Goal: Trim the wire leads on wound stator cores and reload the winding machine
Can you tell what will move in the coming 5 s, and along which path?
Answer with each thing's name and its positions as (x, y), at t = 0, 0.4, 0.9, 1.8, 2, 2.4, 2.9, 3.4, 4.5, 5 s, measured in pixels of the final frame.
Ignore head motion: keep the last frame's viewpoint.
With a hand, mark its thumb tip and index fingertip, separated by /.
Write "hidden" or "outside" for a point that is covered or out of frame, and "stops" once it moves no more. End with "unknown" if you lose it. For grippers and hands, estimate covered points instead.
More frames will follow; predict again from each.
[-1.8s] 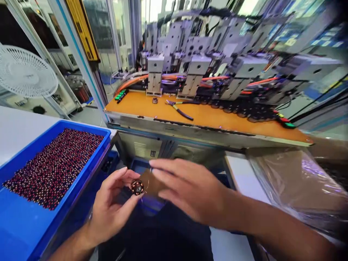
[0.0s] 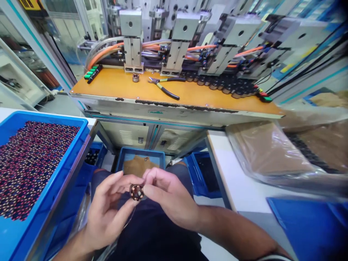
copper-wound stator core: (136, 192) (134, 188) (138, 195) (141, 207) (137, 205) (141, 210) (141, 218) (138, 222) (151, 202) (152, 206)
left hand: (133, 200)/(122, 172) (138, 204)/(137, 180) (140, 204)/(140, 187) (141, 218)/(145, 198) (139, 217)/(138, 197) (142, 223)/(142, 203) (146, 239)/(146, 205) (140, 253)/(144, 216) (151, 217)/(152, 194) (149, 248)/(135, 225)
right hand: (142, 192)/(150, 192) (148, 195)/(153, 184) (149, 184)/(157, 188) (134, 194)/(143, 196) (141, 195)/(152, 197) (149, 204)/(152, 212) (149, 214)/(153, 223) (163, 220)/(159, 209) (164, 205)/(160, 208) (167, 201)/(160, 208)

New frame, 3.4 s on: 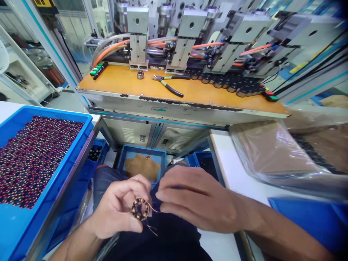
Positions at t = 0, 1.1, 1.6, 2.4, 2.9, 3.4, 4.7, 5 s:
copper-wound stator core: (140, 209) (153, 192) (154, 196) (94, 208) (134, 203) (146, 208) (135, 182) (135, 182)
left hand: (142, 235)/(146, 204) (152, 207)/(154, 186) (151, 232)/(137, 211) outside/(85, 224) (131, 224)/(139, 197) (136, 214)/(152, 197) (138, 193)/(129, 186) (133, 190)/(129, 184)
right hand: (165, 207)/(160, 198) (166, 195)/(162, 197) (168, 192)/(162, 197) unknown

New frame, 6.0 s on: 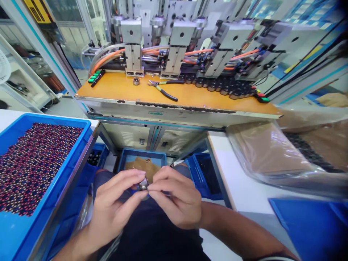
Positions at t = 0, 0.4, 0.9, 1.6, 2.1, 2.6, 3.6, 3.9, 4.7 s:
copper-wound stator core: (143, 186) (137, 183) (136, 190) (120, 182) (122, 176) (131, 178) (133, 180) (132, 182) (132, 186)
green and black wire cutters: (163, 88) (163, 88) (163, 88) (161, 87) (173, 159) (156, 205) (159, 202) (166, 204) (162, 205)
left hand: (142, 193)/(147, 178) (136, 190)/(140, 181) (134, 198)/(141, 189) (119, 191)/(123, 187) (122, 184)/(123, 178) (129, 187)/(132, 181) (130, 190)/(135, 185) (128, 194)/(114, 186) (125, 198)/(115, 192)
right hand: (154, 190)/(148, 192) (168, 171)/(169, 179) (147, 181)/(152, 191) (155, 94)/(162, 91) (176, 167)/(165, 149) (162, 221)/(147, 188) (163, 223)/(150, 187) (178, 231)/(157, 192) (175, 238)/(149, 217)

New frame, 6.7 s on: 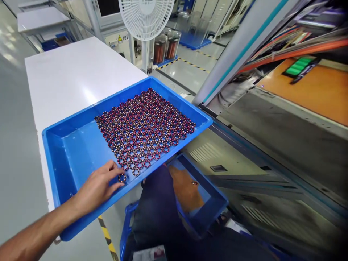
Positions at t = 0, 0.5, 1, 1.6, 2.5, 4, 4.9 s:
copper-wound stator core: (122, 178) (126, 168) hidden hidden hidden hidden hidden
left hand: (124, 181)/(128, 175) (126, 174)/(128, 169) (211, 160)/(212, 131) outside unknown

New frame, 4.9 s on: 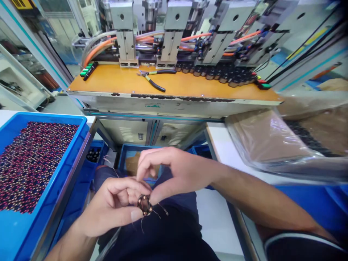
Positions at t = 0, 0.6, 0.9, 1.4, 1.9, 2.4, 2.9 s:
copper-wound stator core: (145, 205) (140, 197) (142, 198) (140, 200) (136, 201) (139, 204) (145, 192)
left hand: (144, 214)/(151, 200) (139, 206)/(141, 190) (140, 210)/(142, 193) (141, 218)/(144, 188) (136, 224)/(141, 194) (135, 227)/(144, 199) (149, 210)/(146, 180)
right hand: (151, 204)/(146, 186) (144, 192)/(154, 191) (149, 189)/(152, 201) (149, 196)/(153, 204) (165, 206)/(164, 203) (148, 208)/(147, 200) (155, 190)/(153, 192)

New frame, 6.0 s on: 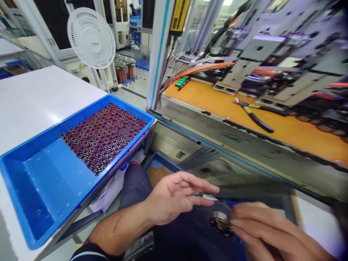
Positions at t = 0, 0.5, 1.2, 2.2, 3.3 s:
copper-wound stator core: (221, 220) (229, 201) (227, 201) (243, 206) (237, 212)
left hand: (194, 203)/(200, 190) (225, 217)/(220, 203) (225, 213)/(222, 199) (225, 214)/(251, 203) (221, 219)/(256, 230)
right hand: (234, 222)/(230, 221) (251, 210)/(252, 216) (253, 225)/(234, 212) (265, 228)/(264, 222) (273, 210)/(264, 223)

